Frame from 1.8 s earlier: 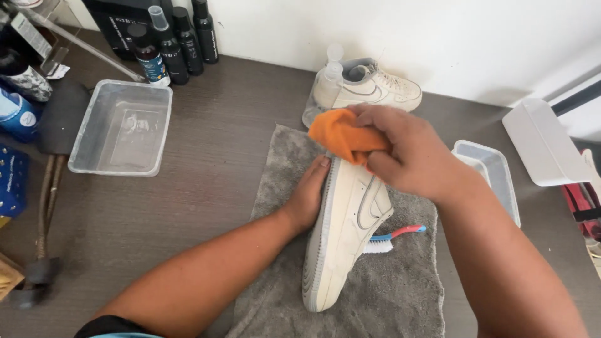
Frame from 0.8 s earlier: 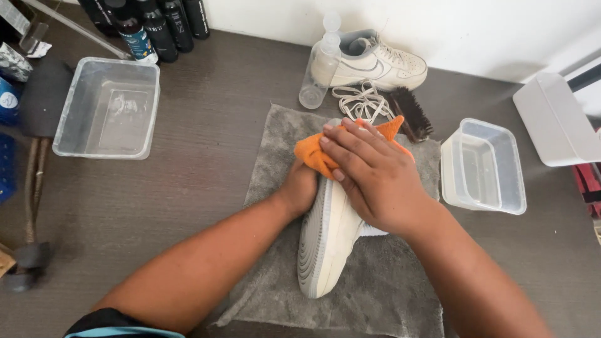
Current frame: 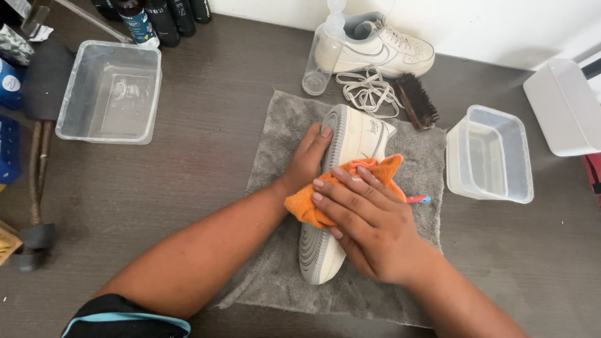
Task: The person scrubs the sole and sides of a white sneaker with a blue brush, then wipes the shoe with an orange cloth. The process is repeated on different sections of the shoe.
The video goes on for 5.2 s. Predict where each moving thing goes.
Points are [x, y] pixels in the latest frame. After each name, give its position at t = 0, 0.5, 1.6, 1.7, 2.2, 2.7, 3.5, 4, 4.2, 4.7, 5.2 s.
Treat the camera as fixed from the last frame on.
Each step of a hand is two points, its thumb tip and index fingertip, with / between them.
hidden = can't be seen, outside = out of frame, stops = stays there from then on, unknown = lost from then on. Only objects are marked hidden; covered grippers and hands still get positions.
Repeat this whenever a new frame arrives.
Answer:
white sneaker without laces: [346, 183] [351, 184] [344, 192] [345, 190] [342, 192] [335, 199] [347, 183] [339, 195] [337, 199] [353, 181] [351, 185]
orange cloth: [343, 192] [333, 225] [425, 130] [437, 99] [356, 114] [358, 141] [337, 274] [381, 120] [332, 134] [325, 199] [326, 283]
left hand: [329, 129]/[334, 141] [327, 128]/[337, 139] [326, 125]/[342, 127] [327, 125]/[341, 134] [329, 126]/[342, 131] [328, 127]/[341, 130] [328, 129]/[345, 130] [327, 126]/[345, 124] [322, 124]/[341, 121] [330, 128]/[344, 137] [329, 127]/[341, 120]
right hand: [334, 226]/[315, 199] [331, 263]/[310, 241] [482, 108]/[480, 79] [494, 82]/[505, 50] [358, 108]/[360, 91] [327, 175]/[344, 180] [349, 315]/[357, 303] [399, 101]/[396, 77] [330, 138]/[322, 98] [320, 246]/[309, 200] [345, 301]/[330, 276]

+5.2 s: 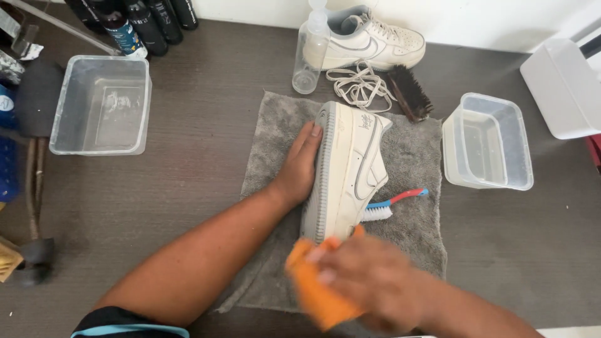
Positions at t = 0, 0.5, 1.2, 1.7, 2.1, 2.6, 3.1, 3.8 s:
white sneaker without laces: [345, 183] [331, 198] [336, 193] [346, 185] [341, 190] [332, 199] [334, 196] [340, 193]
orange cloth: [321, 284] [323, 118] [330, 179] [325, 246] [441, 141] [324, 110] [336, 169] [443, 174]
left hand: [317, 126]/[331, 118] [314, 125]/[329, 113] [320, 132]/[324, 131] [319, 129]/[336, 134] [318, 124]/[336, 117] [321, 122]/[332, 114] [315, 125]/[318, 136] [314, 125]/[337, 122]
right hand: [341, 301]/[324, 277] [318, 120]/[309, 89] [321, 224]/[313, 182] [323, 290]/[297, 258] [458, 153]/[471, 115] [327, 127]/[322, 89] [335, 220]/[315, 187] [465, 177]/[486, 135]

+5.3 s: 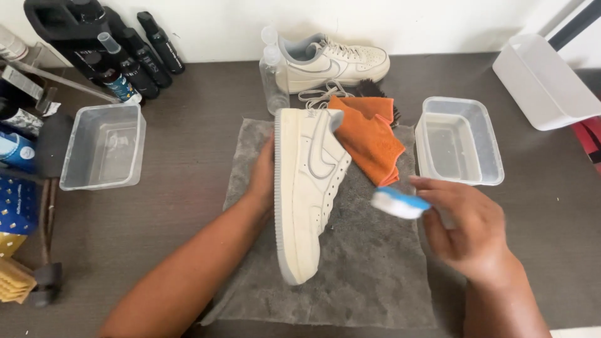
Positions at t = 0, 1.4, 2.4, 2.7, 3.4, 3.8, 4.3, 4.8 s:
white sneaker without laces: [305, 191] [360, 277] [367, 281] [367, 280] [360, 278] [366, 277] [368, 278] [355, 278]
blue brush with red handle: [413, 206] [402, 192] [415, 181] [406, 199] [397, 227] [411, 208] [415, 194] [396, 229]
left hand: [281, 130]/[309, 136] [362, 216]/[367, 241] [366, 222]/[376, 235] [365, 223]/[374, 237] [365, 224]/[376, 234] [364, 224]/[375, 233] [363, 225]/[374, 233] [359, 217]/[370, 232]
right hand: [428, 205]/[419, 196] [393, 230]/[411, 206] [407, 196]/[425, 207] [399, 210]/[414, 214] [381, 234]/[395, 233] [400, 221]/[409, 221] [406, 204]/[417, 212] [377, 227]/[390, 226]

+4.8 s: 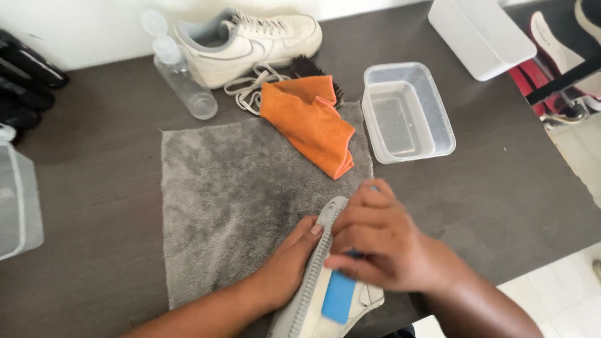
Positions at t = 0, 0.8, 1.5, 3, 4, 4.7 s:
white sneaker without laces: [324, 291] [299, 252] [299, 250] [293, 254] [284, 264] [277, 263]
blue brush with red handle: [344, 277] [294, 163] [291, 193] [298, 160] [273, 241] [263, 258]
left hand: [316, 223]/[332, 234] [264, 196]/[287, 203] [266, 196]/[291, 199] [264, 197]/[289, 199] [262, 190]/[286, 189] [264, 182]/[279, 176]
right hand: [331, 251]/[346, 242] [274, 163]/[298, 153] [268, 190]/[291, 172] [272, 154]/[302, 151] [244, 216]/[270, 207] [242, 228]/[268, 218]

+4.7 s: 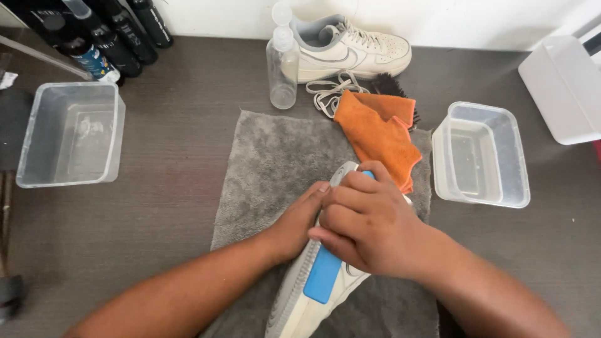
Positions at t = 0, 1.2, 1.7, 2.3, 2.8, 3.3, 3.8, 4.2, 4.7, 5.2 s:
white sneaker without laces: [319, 265] [322, 259] [330, 254] [318, 267] [340, 263] [343, 264] [336, 266] [334, 272] [343, 261] [343, 261]
blue brush with red handle: [330, 255] [331, 266] [357, 201] [331, 278] [375, 209] [396, 177] [376, 230] [371, 249] [388, 196] [392, 185]
left hand: [332, 184]/[338, 182] [320, 181]/[340, 198] [319, 180]/[341, 186] [324, 189]/[337, 207] [330, 191]/[348, 199] [331, 194]/[353, 205] [332, 196]/[348, 211] [330, 196]/[348, 211] [330, 195]/[351, 203] [329, 195]/[348, 210]
right hand: [318, 222]/[339, 219] [315, 227]/[338, 227] [344, 177]/[360, 186] [313, 250]/[335, 232] [357, 185]/[375, 192] [387, 146]/[407, 163] [368, 183]/[385, 192] [360, 205]/[379, 206] [382, 167]/[395, 180] [387, 152]/[403, 167]

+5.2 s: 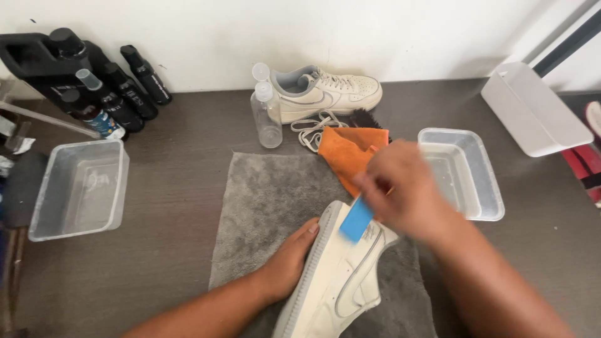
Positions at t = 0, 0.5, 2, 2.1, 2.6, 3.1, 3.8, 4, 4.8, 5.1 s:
white sneaker without laces: [334, 284] [324, 290] [316, 298] [311, 300] [323, 290] [327, 285] [327, 282] [315, 295] stops
blue brush with red handle: [364, 207] [340, 264] [329, 272] [327, 287] [342, 245] [354, 221] [352, 218] [327, 300] [325, 295] [327, 275]
right hand: [357, 178]/[373, 190] [328, 228]/[347, 227] [321, 234]/[342, 237] [312, 251]/[334, 252] [338, 213]/[351, 218] [347, 194]/[364, 202] [344, 196]/[353, 204] [313, 258]/[331, 257] [310, 258]/[329, 258] [320, 238]/[333, 241]

